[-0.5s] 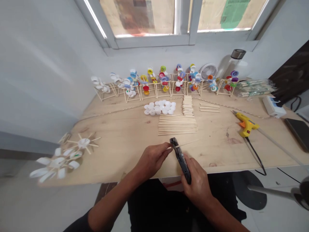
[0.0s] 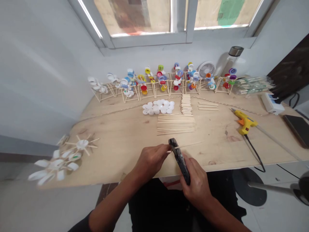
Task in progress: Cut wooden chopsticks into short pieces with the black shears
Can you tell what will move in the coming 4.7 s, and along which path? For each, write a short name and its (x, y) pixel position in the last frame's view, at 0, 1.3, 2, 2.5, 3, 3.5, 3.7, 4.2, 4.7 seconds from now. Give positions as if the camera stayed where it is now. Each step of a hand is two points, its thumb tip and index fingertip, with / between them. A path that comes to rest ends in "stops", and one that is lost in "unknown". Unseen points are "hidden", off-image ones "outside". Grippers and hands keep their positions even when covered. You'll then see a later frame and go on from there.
wooden chopstick: (170, 150) (171, 148) (170, 145) (171, 143) (170, 144) (171, 144) (171, 144) (171, 144) (170, 146)
short wooden chopstick piece: (168, 152) (170, 154) (168, 150) (170, 149) (170, 149) (169, 149) (169, 149) (169, 148) (165, 144)
left hand: (169, 152)/(171, 152) (168, 152)/(172, 148) (165, 148)/(170, 145) (168, 146)/(171, 141) (167, 146)/(170, 143) (169, 146)/(171, 143) (168, 146)/(171, 142) (168, 148)/(172, 146) (173, 147)/(173, 156)
right hand: (183, 174)/(182, 155) (182, 173)/(180, 156) (181, 169)/(176, 154) (180, 167)/(177, 152) (181, 170)/(177, 154) (180, 169)/(177, 153) (180, 170)/(177, 153) (181, 171)/(178, 154) (182, 174)/(179, 155)

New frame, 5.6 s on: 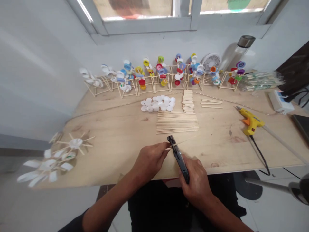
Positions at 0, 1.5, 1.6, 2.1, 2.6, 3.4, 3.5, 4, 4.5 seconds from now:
black shears: (179, 159) (174, 158) (175, 157) (176, 160) (176, 160) (224, 157) (228, 157) (234, 151) (228, 147)
wooden chopstick: (170, 146) (165, 144) (166, 144) (166, 148) (156, 151) (192, 125) (196, 122) (215, 108) (175, 130)
short wooden chopstick piece: (168, 149) (164, 149) (164, 149) (165, 153) (153, 156) (193, 127) (198, 124) (218, 110) (178, 132)
short wooden chopstick piece: hidden hidden hidden hidden (210, 120) (210, 120) (210, 120) (208, 115) (177, 135)
left hand: (168, 150)/(172, 151) (160, 149)/(165, 146) (161, 148)/(166, 146) (161, 152)/(166, 149) (155, 154)/(160, 150) (215, 118)/(216, 118) (215, 118)/(217, 119) (221, 114)/(221, 114) (181, 129)/(182, 128)
right hand: (182, 173)/(179, 157) (179, 172)/(173, 156) (180, 172)/(173, 156) (179, 173)/(174, 160) (178, 172)/(173, 159) (221, 168)/(214, 160) (225, 168)/(217, 161) (230, 157)/(221, 150) (222, 154)/(216, 150)

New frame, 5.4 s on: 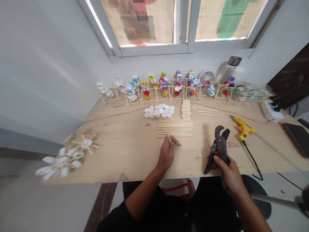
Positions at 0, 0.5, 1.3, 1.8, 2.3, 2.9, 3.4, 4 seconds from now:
black shears: (220, 150) (219, 149) (219, 149) (219, 150) (219, 150) (219, 150) (219, 150) (206, 158)
wooden chopstick: (169, 139) (166, 142) (167, 144) (167, 145) (160, 136) hidden hidden (170, 145)
short wooden chopstick piece: (170, 139) (168, 141) (169, 143) (169, 145) (162, 136) hidden hidden (167, 157)
short wooden chopstick piece: (171, 142) (170, 145) (170, 147) (170, 148) (162, 139) hidden hidden (171, 152)
wooden chopstick: hidden hidden hidden hidden (177, 137) (177, 137) (178, 138) (181, 142)
left hand: (175, 140)/(176, 143) (172, 141)/(170, 139) (173, 142)/(171, 140) (173, 143)/(171, 142) (165, 139)/(167, 138) (166, 139)/(170, 137) (168, 141)/(168, 142) (177, 149)/(179, 148)
right hand: (213, 155)/(210, 154) (213, 155)/(211, 151) (213, 155)/(210, 156) (213, 155)/(210, 154) (213, 155)/(210, 154) (214, 156)/(210, 156) (213, 155)/(210, 156) (203, 169)/(199, 164)

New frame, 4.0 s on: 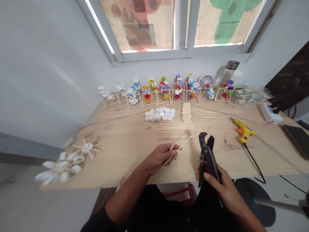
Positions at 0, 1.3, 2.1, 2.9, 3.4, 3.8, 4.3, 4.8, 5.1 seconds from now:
black shears: (208, 161) (198, 165) (198, 164) (198, 164) (200, 164) (210, 150) (214, 146) stops
wooden chopstick: (171, 148) hidden (166, 148) (168, 148) (163, 150) stops
short wooden chopstick piece: (169, 160) hidden hidden hidden (168, 163) (187, 166) (189, 170) stops
short wooden chopstick piece: (173, 155) hidden (167, 151) (170, 150) (162, 153) stops
wooden chopstick: (182, 145) (173, 149) (171, 150) (174, 150) (182, 145) (194, 155) (197, 154) stops
left hand: (178, 151)/(181, 151) (169, 153)/(172, 149) (160, 152)/(162, 152) (164, 154)/(164, 157) (171, 161)/(169, 164) (185, 171)/(183, 175) (191, 174)/(186, 175) stops
right hand: (205, 172)/(200, 167) (196, 178)/(192, 169) (196, 177)/(191, 166) (196, 177)/(192, 170) (198, 177)/(195, 174) (197, 162)/(199, 154) (198, 156)/(201, 153) (198, 156)/(203, 149) (198, 157)/(203, 150)

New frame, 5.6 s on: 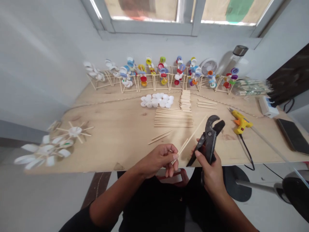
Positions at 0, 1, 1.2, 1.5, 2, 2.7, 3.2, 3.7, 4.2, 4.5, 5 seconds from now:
black shears: (209, 140) (190, 157) (190, 157) (190, 156) (190, 157) (190, 157) (190, 157) (191, 156) (190, 154) (189, 154) (185, 151)
short wooden chopstick piece: (180, 151) (173, 146) (173, 146) (173, 146) (173, 146) (173, 146) (175, 146) (161, 138) (133, 132) (164, 159) (180, 147)
wooden chopstick: (189, 140) (186, 139) (187, 139) (186, 140) (185, 141) (185, 142) (186, 142) (183, 142) (183, 140) (184, 139) (186, 134)
left hand: (181, 156)/(176, 158) (169, 152)/(164, 152) (169, 152)/(164, 152) (169, 152)/(163, 152) (167, 151)/(162, 152) (167, 152)/(163, 152) (169, 150)/(165, 152) (161, 138)/(159, 140) (146, 136)/(146, 139) (165, 146)/(171, 138) (173, 140)/(176, 137)
right hand: (197, 151)/(197, 143) (188, 172)/(185, 163) (189, 171)/(186, 165) (188, 171)/(186, 165) (189, 171)/(186, 164) (189, 171)/(186, 164) (189, 172)/(186, 164) (190, 170)/(187, 165) (188, 170)/(186, 164) (187, 168)/(185, 160) (187, 164)/(184, 156)

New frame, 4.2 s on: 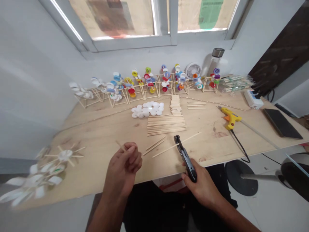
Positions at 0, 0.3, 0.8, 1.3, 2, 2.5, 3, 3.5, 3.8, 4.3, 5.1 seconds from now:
black shears: (185, 158) (184, 158) (180, 155) (178, 154) (181, 153) (178, 155) (176, 159) (176, 160) (176, 161) (175, 157) (175, 154)
short wooden chopstick piece: (122, 147) (155, 169) (173, 152) (170, 150) (175, 150) (171, 152) (165, 153) (161, 149) (159, 147) (159, 143) (167, 150)
wooden chopstick: (176, 145) (177, 143) (177, 139) (176, 136) (181, 136) (175, 140) (175, 143) (175, 144) (175, 144) (173, 142) (174, 138)
left hand: (136, 148)/(136, 151) (155, 155)/(161, 146) (165, 147)/(169, 143) (165, 142)/(167, 143) (171, 140)/(171, 141) (166, 146)/(166, 144) (162, 153)/(167, 153) (168, 151)/(168, 158) (169, 150)/(168, 161) (168, 146)/(167, 156) (163, 142)/(164, 147)
right hand: (184, 175)/(183, 169) (184, 172)/(181, 164) (183, 168)/(180, 161) (182, 165)/(177, 156) (182, 163)/(179, 156) (181, 169)/(176, 160) (182, 174)/(177, 160) (182, 175)/(178, 160) (182, 175)/(177, 162) (182, 171)/(177, 161) (179, 166)/(175, 157)

